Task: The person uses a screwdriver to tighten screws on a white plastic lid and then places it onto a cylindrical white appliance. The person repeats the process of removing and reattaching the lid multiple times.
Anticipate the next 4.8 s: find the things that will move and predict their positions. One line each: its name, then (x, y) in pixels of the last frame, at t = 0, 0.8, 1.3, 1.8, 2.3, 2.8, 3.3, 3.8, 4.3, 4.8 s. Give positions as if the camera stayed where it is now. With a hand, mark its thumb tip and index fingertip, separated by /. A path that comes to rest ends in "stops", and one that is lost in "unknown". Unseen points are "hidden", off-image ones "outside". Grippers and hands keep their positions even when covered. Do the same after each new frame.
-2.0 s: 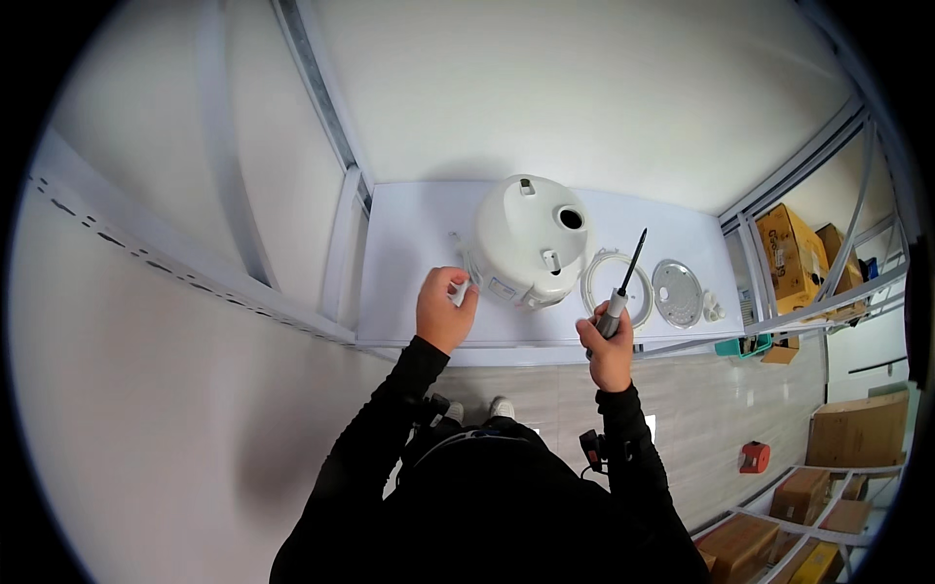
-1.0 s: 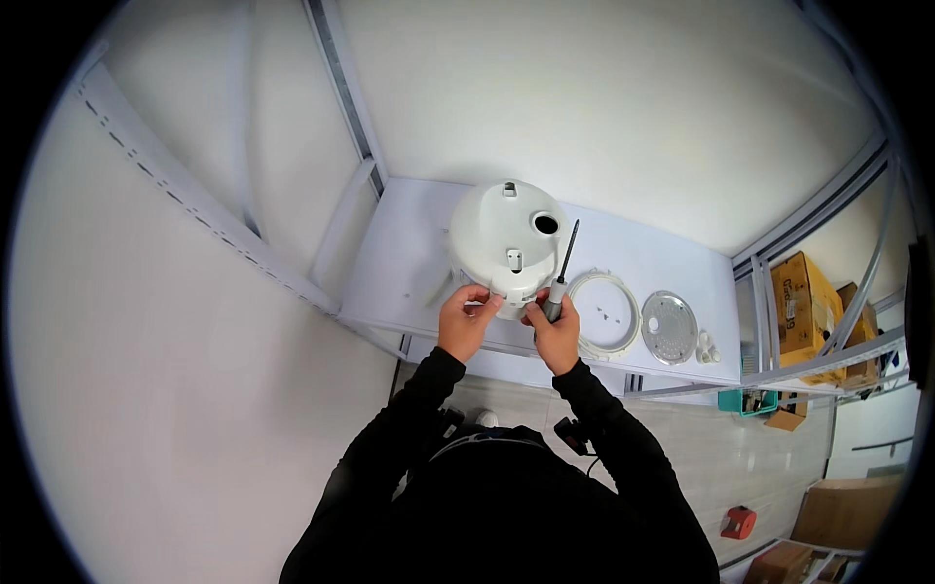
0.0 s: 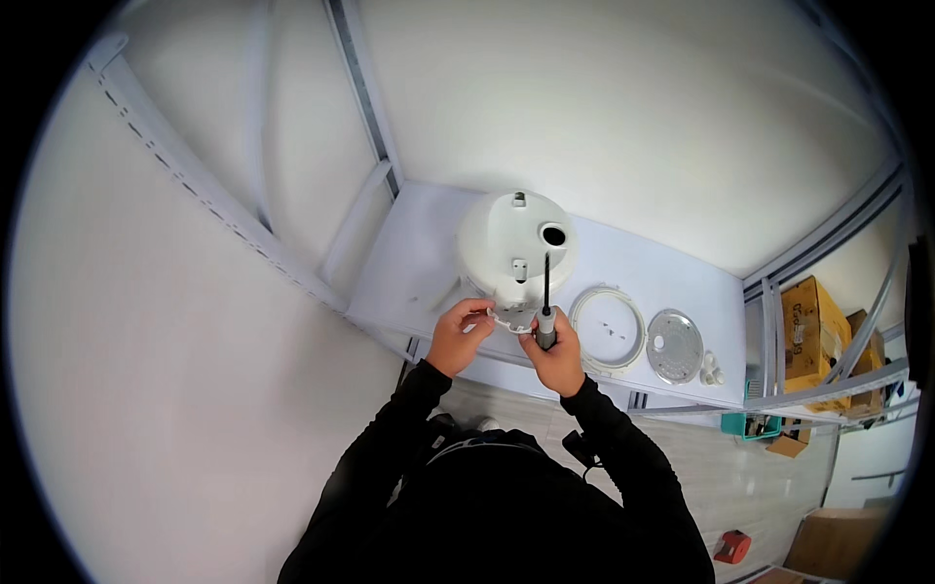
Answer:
gray-handled screwdriver: (546, 315) (435, 315) (454, 306) (503, 294) (592, 265) (594, 264) (613, 269) (619, 295) (619, 321) (611, 339)
white plastic cooker lid: (517, 239) (517, 239) (517, 239) (517, 239) (519, 240) (523, 232) (524, 232) (521, 300) (519, 346) (508, 362)
small white plastic hinge cover: (513, 317) (413, 308) (420, 305) (411, 301) stops
left hand: (489, 323)/(489, 305) (406, 318)/(399, 307) (408, 313)/(401, 304) (418, 290)/(408, 272) (487, 277)/(456, 240) (499, 282)/(452, 227) (497, 294)/(448, 229) (493, 321)/(465, 265) (487, 335)/(467, 290) (475, 348)/(454, 298)
right hand: (523, 334)/(532, 326) (446, 330)/(437, 311) (454, 323)/(453, 302) (491, 308)/(489, 289) (564, 278)/(579, 260) (566, 277)/(579, 253) (575, 283)/(596, 249) (576, 323)/(587, 299) (571, 347)/(587, 330) (564, 356)/(581, 345)

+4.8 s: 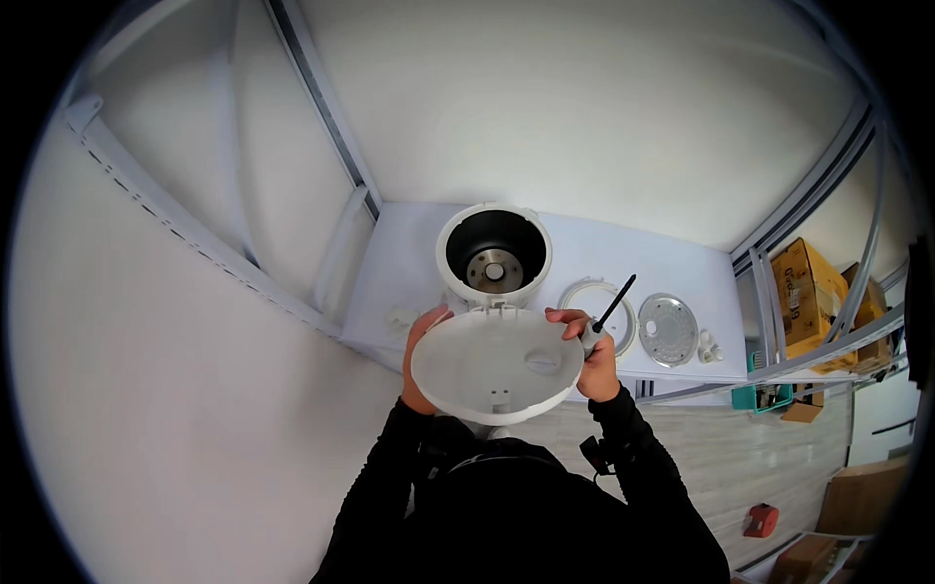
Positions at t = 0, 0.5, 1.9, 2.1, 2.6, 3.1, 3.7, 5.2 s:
gray-handled screwdriver: (595, 330) (561, 365) (460, 439) (470, 432) (492, 442) (537, 431) (594, 352) (601, 316)
white plastic cooker lid: (495, 365) (463, 358) (400, 412) (396, 409) (421, 422) (453, 417) (496, 364) (508, 350)
left hand: (464, 356)/(439, 311) (398, 365)/(425, 337) (352, 435)/(360, 393) (348, 436)/(355, 393) (368, 442)/(380, 399) (386, 412)/(393, 369) (467, 373)/(418, 322) (469, 356)/(441, 329)
right hand: (551, 353)/(566, 340) (534, 364)/(532, 357) (484, 465)/(470, 438) (489, 460)/(481, 434) (506, 466)/(503, 443) (522, 442)/(526, 420) (560, 379)/(570, 348) (572, 355)/(579, 328)

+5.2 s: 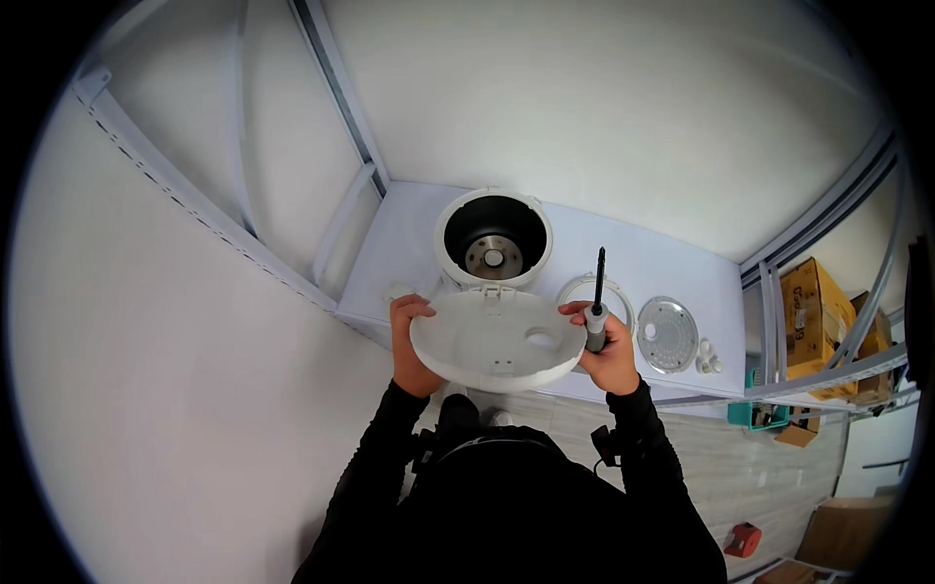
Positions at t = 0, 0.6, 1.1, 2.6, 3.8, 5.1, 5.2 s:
gray-handled screwdriver: (596, 312) (591, 325) (597, 272) (566, 214) (563, 234) (493, 292) (491, 297)
white plastic cooker lid: (497, 339) (489, 335) (496, 264) (495, 219) (493, 239) stops
left hand: (458, 341)/(430, 311) (462, 305)/(455, 271) (483, 306)/(476, 275) (489, 267)/(435, 229) (482, 281)/(434, 251) (418, 323)/(405, 286) (418, 322)/(408, 287)
right hand: (562, 350)/(572, 323) (556, 347)/(566, 326) (558, 301)/(571, 271) (551, 233)/(561, 227) (551, 256)/(561, 249) (471, 312)/(485, 295) (469, 316)/(482, 300)

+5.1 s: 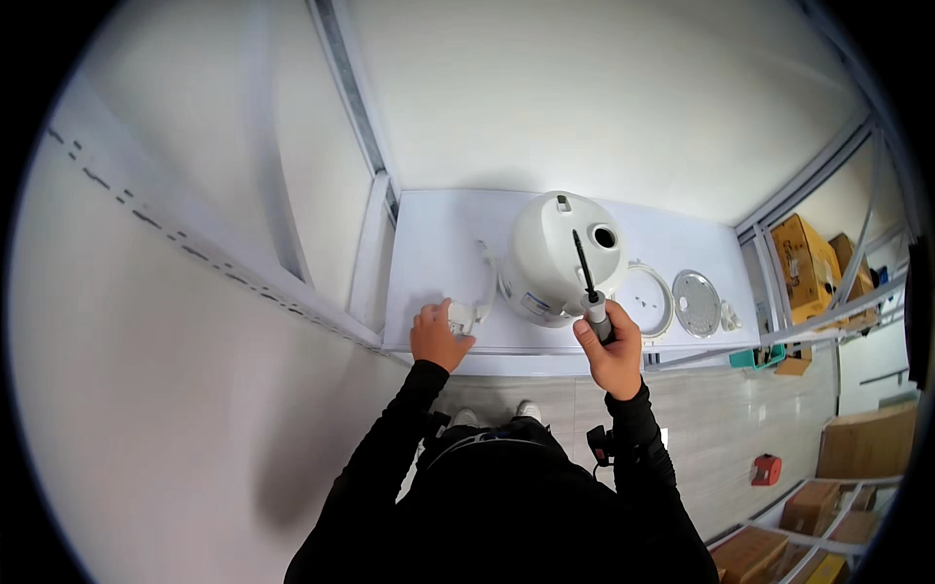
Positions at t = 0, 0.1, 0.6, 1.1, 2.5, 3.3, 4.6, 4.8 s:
gray-handled screwdriver: (593, 299) (592, 304) (586, 323) (601, 338) (604, 291) (600, 299) (537, 328) (532, 332)
small white plastic hinge cover: (459, 317) (461, 315) (482, 302) (567, 326) (576, 314) stops
left hand: (468, 339)/(447, 302) (468, 337)/(450, 303) (493, 325)/(486, 296) (573, 350)/(563, 320) (570, 313)/(567, 282) (567, 316)/(568, 285) (449, 324)/(439, 310) (455, 320)/(449, 311)
right hand: (576, 323)/(582, 304) (574, 328)/(581, 309) (565, 336)/(575, 321) (584, 345)/(593, 329) (586, 312)/(598, 308) (589, 315)/(600, 292) (536, 344)/(542, 326) (530, 351)/(535, 331)

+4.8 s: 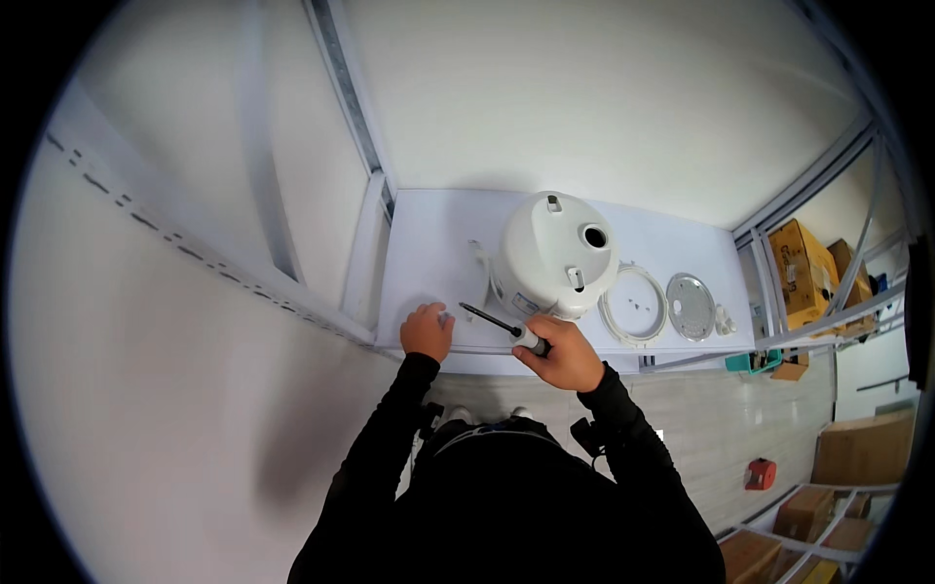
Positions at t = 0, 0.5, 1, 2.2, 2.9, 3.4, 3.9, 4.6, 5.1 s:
gray-handled screwdriver: (520, 334) (561, 356) (632, 425) (667, 467) (644, 439) (602, 390) (590, 378) (586, 378) (580, 375)
small screw: hidden hidden (610, 381) (653, 431) (611, 382) (573, 333) (572, 329) hidden hidden
left hand: (448, 320)/(442, 311) (487, 290)/(484, 286) (599, 366)/(598, 366) (645, 415)/(641, 414) (598, 364)/(604, 369) (563, 322)/(571, 326) (567, 321)/(573, 325) (568, 325)/(574, 326) (571, 346)/(579, 344)
right hand: (519, 354)/(523, 333) (553, 379)/(562, 353) (628, 442)/(636, 416) (665, 487)/(678, 463) (646, 475)/(662, 452) (599, 432)/(615, 408) (585, 421)/(603, 398) (583, 418)/(599, 398) (592, 412)/(590, 401)

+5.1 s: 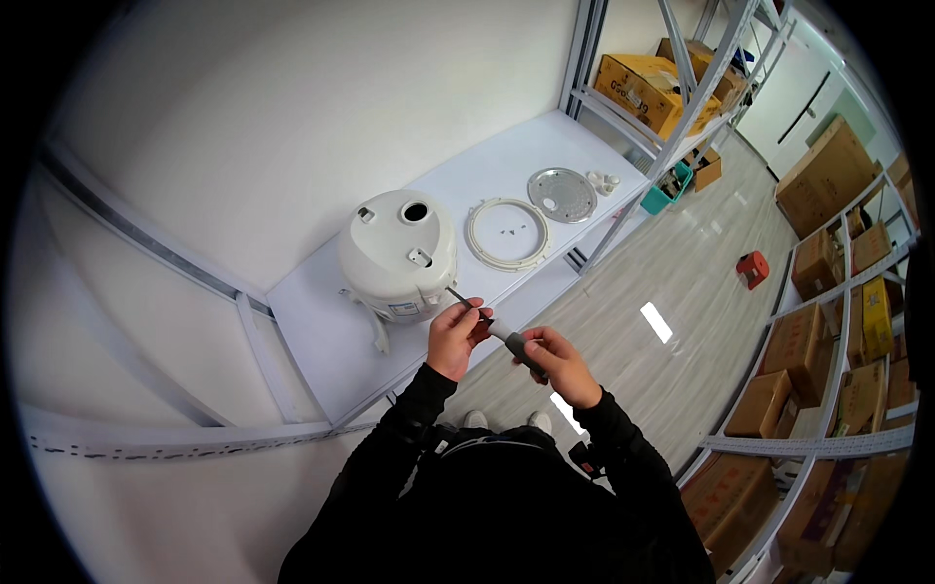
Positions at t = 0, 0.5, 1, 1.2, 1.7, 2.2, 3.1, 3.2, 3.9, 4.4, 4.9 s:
gray-handled screwdriver: (495, 326) (499, 327) (497, 325) (497, 328) (495, 328) (495, 330) (496, 332) (495, 331) (502, 326) (503, 351) (514, 311)
left hand: (471, 309)/(479, 301) (489, 313)/(492, 302) (497, 324)/(500, 304) (495, 325)/(497, 309) (493, 325)/(497, 313) (494, 326)/(495, 316) (497, 329)/(496, 317) (497, 329)/(496, 316) (503, 336)/(503, 312) (451, 308)/(465, 304) (390, 322)/(374, 314)
right hand: (527, 347)/(521, 339) (529, 347)/(531, 331) (524, 355)/(530, 328) (520, 358)/(529, 325) (518, 360)/(527, 328) (518, 358)/(522, 334) (519, 352)/(519, 336) (520, 350)/(518, 337) (525, 340)/(522, 329) (523, 370)/(515, 350) (502, 333)/(515, 321)

